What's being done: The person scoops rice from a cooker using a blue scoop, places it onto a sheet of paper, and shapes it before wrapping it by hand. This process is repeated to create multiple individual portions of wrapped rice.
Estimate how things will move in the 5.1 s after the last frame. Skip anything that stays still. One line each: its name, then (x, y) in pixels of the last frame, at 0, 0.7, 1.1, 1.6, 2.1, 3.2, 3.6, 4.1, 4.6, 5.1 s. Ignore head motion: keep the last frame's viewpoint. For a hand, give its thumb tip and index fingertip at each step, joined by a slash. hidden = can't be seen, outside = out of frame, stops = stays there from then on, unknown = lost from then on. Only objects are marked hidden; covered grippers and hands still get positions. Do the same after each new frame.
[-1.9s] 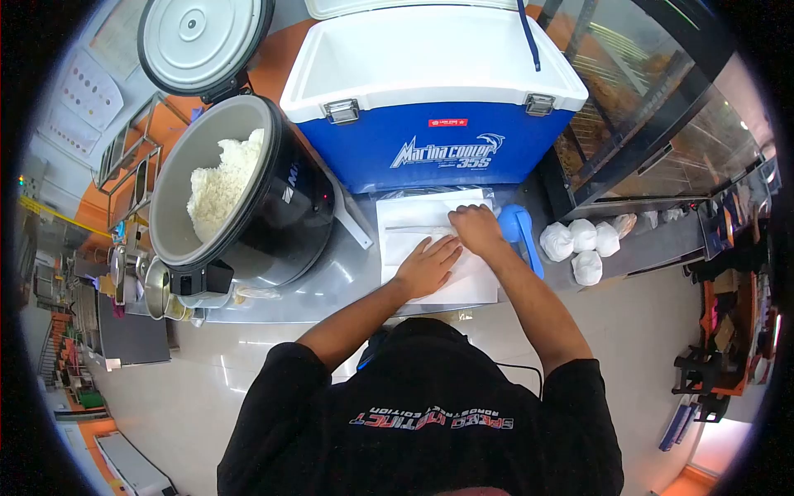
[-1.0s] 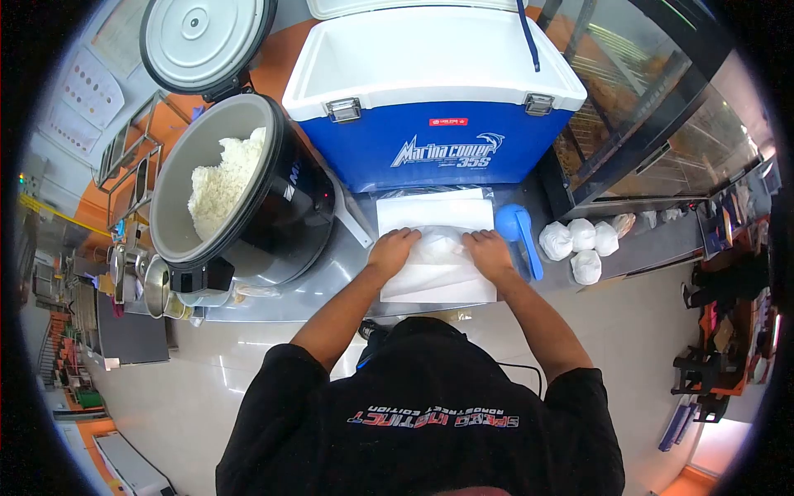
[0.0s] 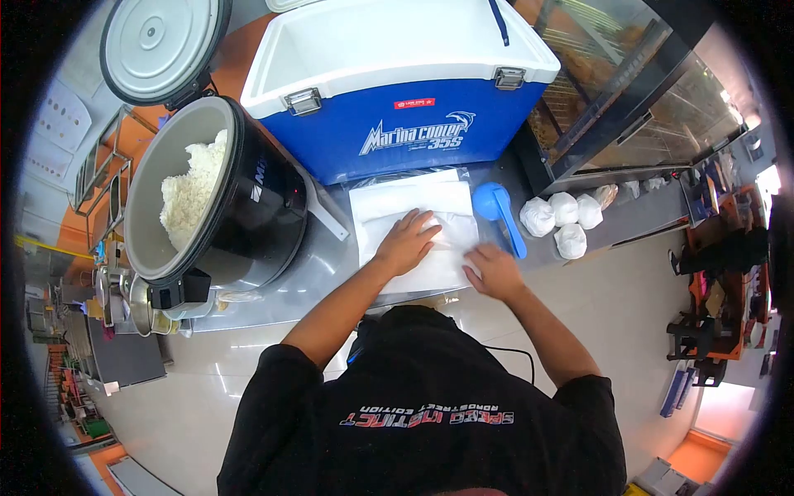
left hand: (430, 243)/(438, 224) (380, 255)/(397, 223) (389, 252)/(393, 225) (419, 240)/(425, 212) (439, 249)/(445, 230) (434, 253)/(441, 230) (435, 251)/(442, 229) (440, 243)/(440, 223) (440, 241)/(442, 228) (401, 253)/(402, 223)
right hand: (465, 271)/(469, 261) (458, 236)/(448, 227) (454, 228)/(446, 225) (460, 242)/(448, 235) (467, 246)/(460, 233) (444, 224)/(448, 215) (448, 227)/(448, 217) (454, 238)/(448, 231) (463, 264)/(462, 248) (443, 247)/(440, 218)

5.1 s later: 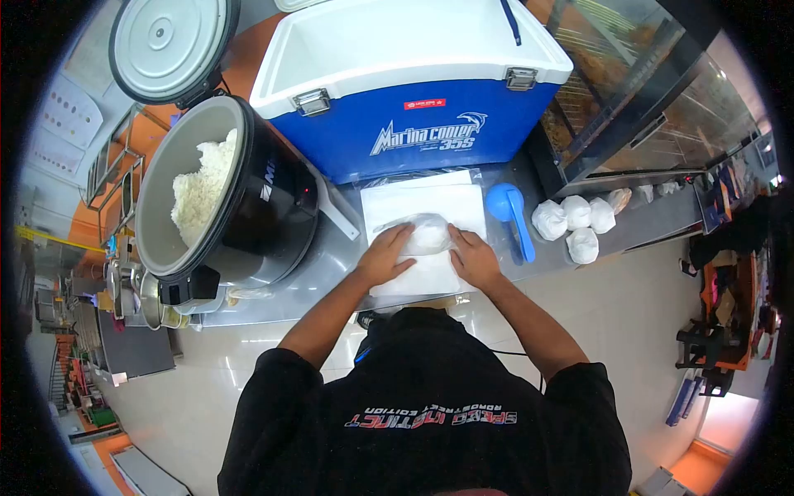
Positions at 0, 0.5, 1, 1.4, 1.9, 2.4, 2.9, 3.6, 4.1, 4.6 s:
paper-wrapped rice portion: (428, 237) (428, 235) (426, 235) (425, 235) (429, 234) (427, 233) (423, 235) (449, 220) (433, 215) (444, 202)
left hand: (411, 255)/(412, 223) (392, 248)/(405, 232) (394, 242)/(403, 235) (394, 244)/(404, 239) (408, 228)/(406, 218) (405, 227)/(403, 221) (408, 245)/(411, 231) (441, 232)/(447, 224) (420, 188)/(438, 198) (429, 203)/(446, 190)
right hand: (453, 249)/(451, 220) (444, 251)/(444, 218) (447, 250)/(447, 219) (448, 250)/(448, 220) (449, 251)/(447, 220) (449, 251)/(447, 220) (440, 256)/(443, 213) (452, 232)/(453, 202) (461, 222)/(435, 197) (465, 205)/(474, 179)

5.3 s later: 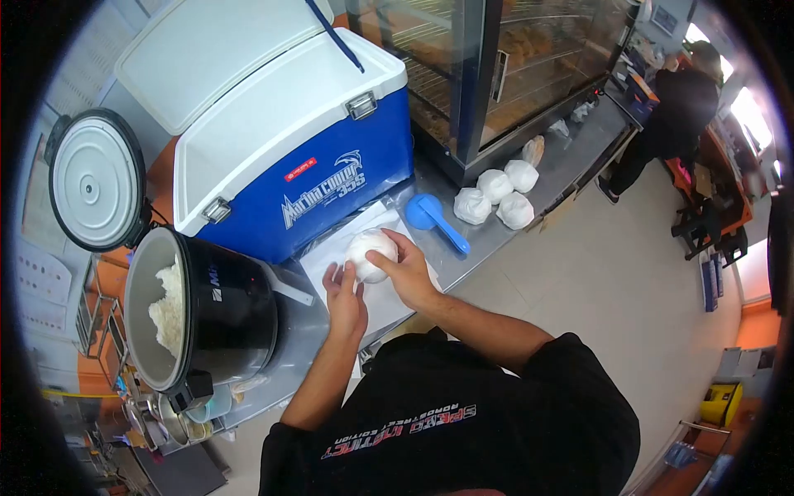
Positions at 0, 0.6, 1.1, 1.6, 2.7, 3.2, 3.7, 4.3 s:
paper-wrapped rice portion: (372, 255) (378, 260) (482, 236) (475, 232) (508, 224) stops
blue plastic scoop: (432, 218) (432, 218) (432, 218) (432, 218) (428, 199) (147, 272) (137, 234) (137, 310)
left hand: (342, 261)/(336, 253) (362, 269)/(359, 258) (376, 275)/(364, 255) (383, 286)/(375, 270) (379, 312)/(364, 287) (224, 386)/(211, 378) (260, 392)/(265, 379) (165, 407)/(158, 400)
right hand: (369, 251)/(378, 228) (379, 250)/(374, 236) (485, 223)/(485, 215) (482, 223)/(497, 216) (434, 230)/(435, 203) (140, 288)/(144, 272) (137, 261)/(145, 242) (131, 305)/(127, 296)

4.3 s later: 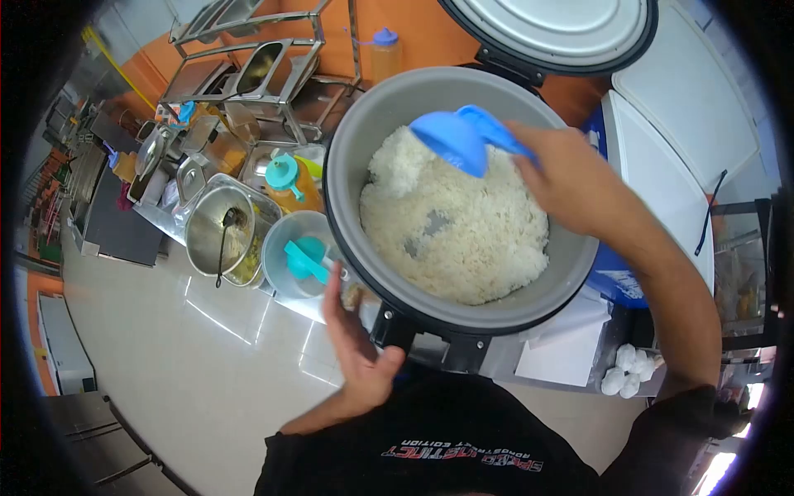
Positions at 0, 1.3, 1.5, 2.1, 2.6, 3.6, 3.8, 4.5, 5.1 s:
blue plastic scoop: (463, 138) (385, 239) (402, 249) (440, 245) (461, 205) (397, 234) (410, 242) (396, 246) (428, 261)
scoopful of white rice: hidden hidden hidden (420, 247) (454, 225) hidden hidden hidden (418, 280)
left hand: (405, 347)/(327, 272) (422, 344)/(356, 265) (423, 343)/(350, 263) (426, 346)/(344, 261) (424, 349)/(349, 267) (421, 363)/(354, 277) (419, 357)/(357, 276) (421, 353)/(353, 271) (428, 356)/(348, 265)
right hand: (521, 154)/(506, 123) (438, 256)/(430, 256) (454, 276)/(462, 264) (486, 236)/(475, 241) (502, 198)/(490, 189) (441, 254)/(445, 248) (458, 254)/(461, 249) (447, 264)/(444, 252) (499, 270)/(486, 255)

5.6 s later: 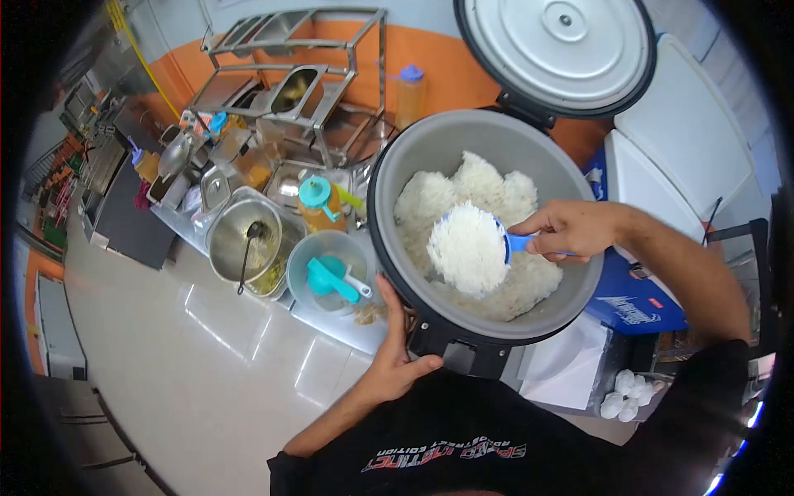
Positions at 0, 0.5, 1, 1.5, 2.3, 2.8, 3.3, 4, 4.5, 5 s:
blue plastic scoop: (488, 248) (557, 189) (470, 286) (462, 285) (513, 224) (586, 219) (655, 295) (590, 342) (599, 365) (588, 348)
scoopful of white rice: (468, 249) (541, 172) (461, 305) (455, 303) (490, 218) (572, 202) (663, 272) (597, 326) (606, 352) (598, 337)
left hand: (447, 358)/(379, 275) (397, 351)/(389, 311) (410, 352)/(386, 304) (433, 355)/(393, 299) (410, 351)/(406, 324) (553, 386)/(558, 364) (556, 399)/(569, 380) (548, 411)/(557, 402) (559, 387)/(567, 368) (552, 416)/(560, 404)
right hand: (533, 248)/(510, 251) (586, 220)/(568, 214) (512, 284)/(514, 276) (507, 284)/(506, 275) (547, 238)/(532, 245) (598, 240)/(591, 253) (662, 316)/(648, 321) (589, 354)/(581, 349) (595, 376)/(588, 369) (583, 359)/(574, 357)

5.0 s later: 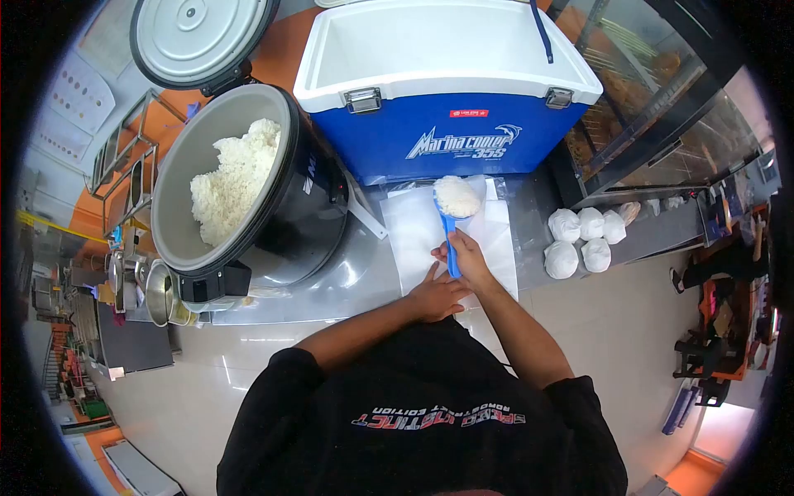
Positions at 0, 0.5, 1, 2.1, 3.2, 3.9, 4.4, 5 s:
blue plastic scoop: (452, 213) (485, 228) (483, 225) (450, 209) (485, 224) (484, 217) (472, 226) (446, 244)
white wrapping paper sheet: (449, 246) (445, 247) (440, 245) (452, 248) (447, 247) (446, 253) (440, 258) (438, 257)
scoopful of white rice: (457, 196) (481, 209) (487, 208) (443, 190) (485, 206) (487, 199) (456, 225) hidden
left hand: (461, 308)/(469, 290) (446, 283)/(453, 262) (461, 256)/(437, 229) (461, 301)/(467, 295) (463, 287)/(480, 272) (466, 272)/(463, 234) (432, 268)/(406, 223) (415, 266)/(405, 232)
right hand: (451, 229)/(441, 231) (486, 240)/(481, 231) (486, 245)/(477, 237) (452, 221)/(448, 210) (484, 238)/(477, 234) (479, 233)/(472, 225) (482, 248)/(486, 228) (469, 271)/(467, 245)

